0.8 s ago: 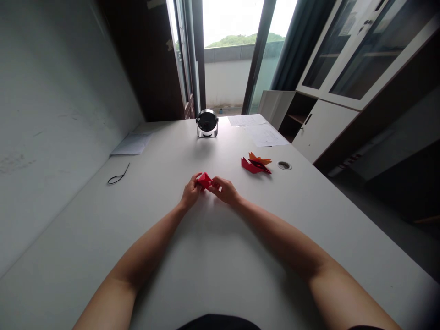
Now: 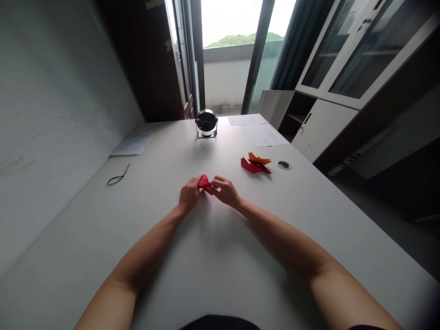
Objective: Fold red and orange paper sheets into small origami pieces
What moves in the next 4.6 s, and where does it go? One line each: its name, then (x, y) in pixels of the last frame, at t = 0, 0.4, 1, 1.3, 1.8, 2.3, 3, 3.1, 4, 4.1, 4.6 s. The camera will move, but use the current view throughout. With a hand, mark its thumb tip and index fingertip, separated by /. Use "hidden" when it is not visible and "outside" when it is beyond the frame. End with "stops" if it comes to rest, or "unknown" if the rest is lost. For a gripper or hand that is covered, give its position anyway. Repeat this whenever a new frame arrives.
red origami paper: (204, 182) (208, 184) (209, 187) (209, 187) (211, 187) (213, 188) (204, 181) (205, 181) (208, 181) stops
left hand: (199, 186)/(203, 175) (202, 185)/(207, 176) (206, 184)/(213, 181) (206, 183)/(211, 181) (206, 184)/(210, 183) (210, 186)/(212, 187) (199, 178)/(203, 182) (199, 178)/(202, 184) (204, 183)/(203, 180) (206, 185)/(205, 182) (203, 183)/(203, 178)
right hand: (208, 188)/(209, 189) (211, 183)/(216, 186) (213, 183)/(218, 181) (214, 180)/(215, 181) (216, 178)/(216, 179) (216, 177)/(218, 183) (214, 186)/(210, 181) (213, 187)/(210, 181) (213, 182)/(212, 181) stops

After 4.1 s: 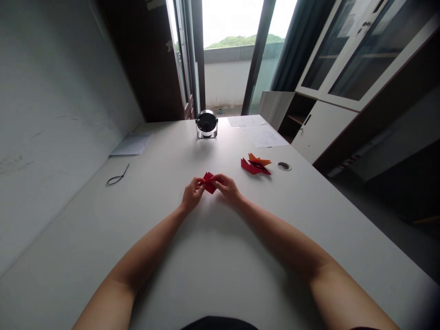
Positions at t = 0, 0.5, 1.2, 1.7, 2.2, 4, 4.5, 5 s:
red origami paper: (209, 182) (209, 184) (210, 192) (207, 192) (207, 187) stops

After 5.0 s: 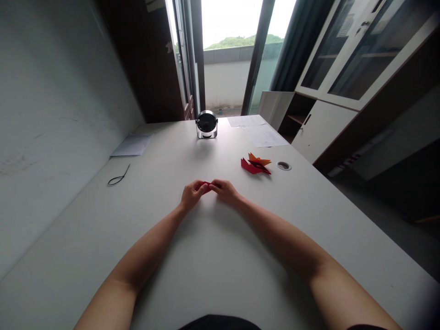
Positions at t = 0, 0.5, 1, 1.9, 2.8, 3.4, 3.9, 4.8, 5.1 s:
right hand: (210, 187)/(211, 190) (212, 183)/(215, 190) (213, 183)/(212, 187) (213, 185)/(211, 184) (214, 183)/(213, 183) (210, 186)/(210, 181) (210, 188)/(209, 190) (210, 187)/(211, 191) (214, 182)/(214, 185)

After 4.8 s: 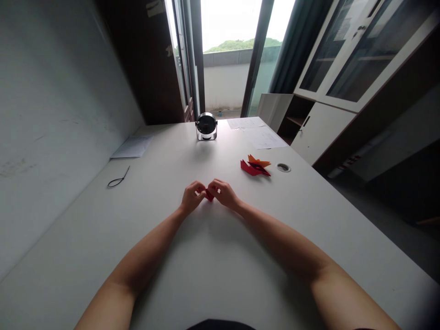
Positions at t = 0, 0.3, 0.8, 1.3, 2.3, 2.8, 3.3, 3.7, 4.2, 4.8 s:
red origami paper: (209, 194) (209, 191) (207, 193) (201, 187) (204, 186) (205, 187) stops
left hand: (204, 192)/(204, 193) (201, 189)/(201, 189) (200, 188)/(200, 188) (193, 183)/(193, 183) (199, 183)/(199, 184) (197, 186)/(201, 184) (204, 186)/(205, 180) (204, 187)/(206, 182) (205, 188)/(207, 184) (202, 186)/(207, 180)
right hand: (210, 189)/(210, 192) (214, 184)/(214, 187) (211, 188)/(208, 185) (210, 191)/(209, 191) (210, 190)/(209, 191) (214, 185)/(214, 187) (215, 184)/(215, 186) (214, 184)/(213, 183) (211, 189)/(211, 187) (212, 187)/(211, 188)

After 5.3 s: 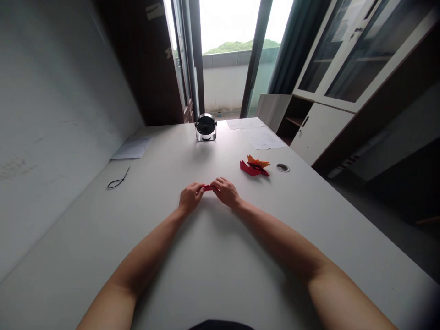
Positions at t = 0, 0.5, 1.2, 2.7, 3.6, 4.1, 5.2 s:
left hand: (204, 189)/(206, 186) (204, 189)/(207, 189) (206, 191)/(206, 193) (209, 196)/(208, 198) (211, 199)/(210, 201) (211, 197)/(211, 200) (208, 192)/(208, 197)
right hand: (211, 187)/(211, 189) (211, 188)/(212, 190) (209, 191)/(211, 192) (210, 187)/(214, 195) (209, 188)/(216, 197) (211, 187)/(216, 196) (215, 183)/(218, 191)

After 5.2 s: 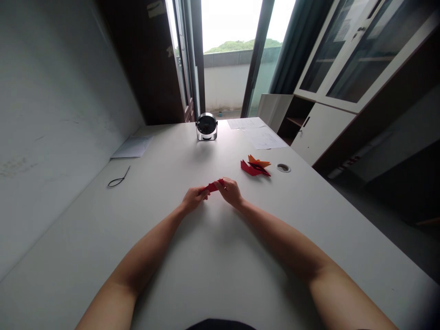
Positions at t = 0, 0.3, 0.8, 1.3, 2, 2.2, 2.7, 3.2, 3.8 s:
left hand: (209, 191)/(209, 196) (206, 189)/(207, 193) (202, 184)/(204, 193) (198, 181)/(204, 193) (203, 185)/(205, 190) (203, 185)/(205, 192) (204, 186)/(205, 194) (206, 188)/(208, 194) (208, 190)/(210, 192)

